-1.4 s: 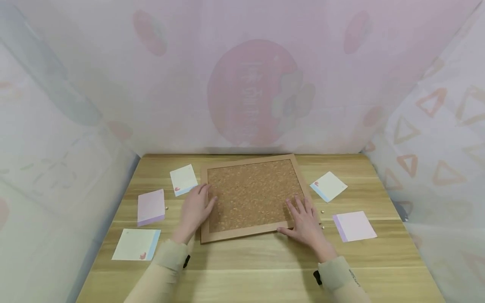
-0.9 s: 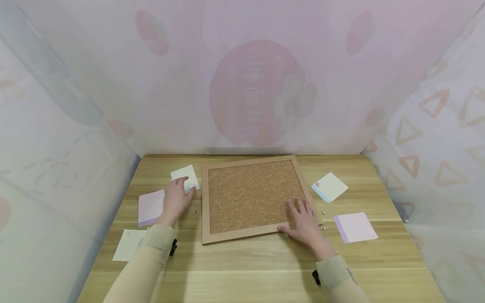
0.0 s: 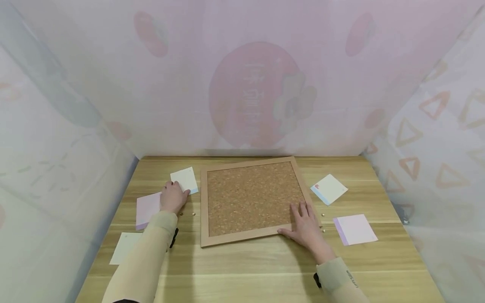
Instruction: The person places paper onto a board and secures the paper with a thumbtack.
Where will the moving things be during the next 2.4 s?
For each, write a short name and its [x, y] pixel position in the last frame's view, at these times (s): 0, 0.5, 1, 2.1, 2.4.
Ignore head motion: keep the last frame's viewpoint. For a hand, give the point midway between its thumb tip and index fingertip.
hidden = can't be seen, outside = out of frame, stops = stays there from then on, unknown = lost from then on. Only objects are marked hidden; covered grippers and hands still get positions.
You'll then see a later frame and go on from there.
white note paper with blue stripe: [185, 181] [185, 181] [188, 185] [191, 170] [201, 172]
left hand: [177, 187] [178, 186] [175, 186] [175, 169] [186, 174]

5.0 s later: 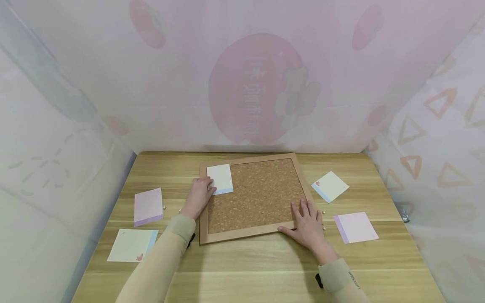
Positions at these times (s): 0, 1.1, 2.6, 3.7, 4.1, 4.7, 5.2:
right hand: [279, 214] [279, 213] [321, 211] [316, 214] [316, 215] [317, 215] [312, 210]

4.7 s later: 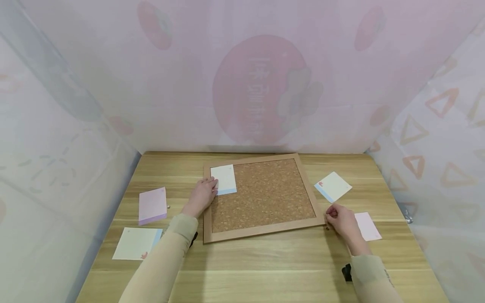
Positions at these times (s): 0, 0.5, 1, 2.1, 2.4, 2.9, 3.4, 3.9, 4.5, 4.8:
small metal thumbtack: [327, 212] [321, 208] [318, 210] [313, 200] [310, 200] [308, 200] [307, 203] stops
right hand: [320, 215] [315, 209] [312, 210] [307, 200] [303, 201] [303, 201] [302, 206] [301, 207] [301, 207] [299, 204]

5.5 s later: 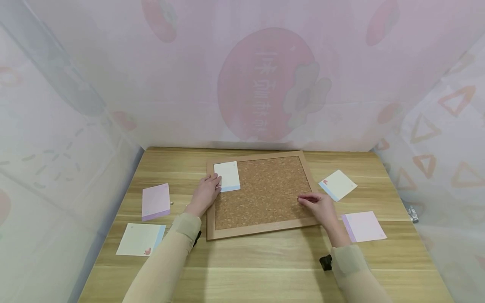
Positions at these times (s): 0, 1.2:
small metal thumbtack: [298, 198] [269, 187]
right hand: [292, 198] [264, 186]

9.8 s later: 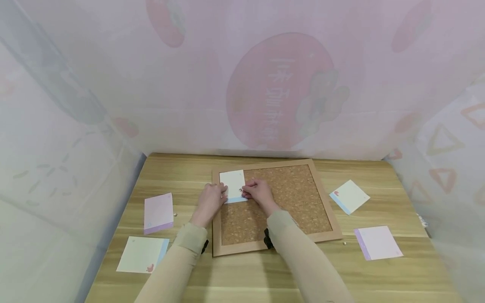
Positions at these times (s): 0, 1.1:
right hand: [237, 187] [247, 193]

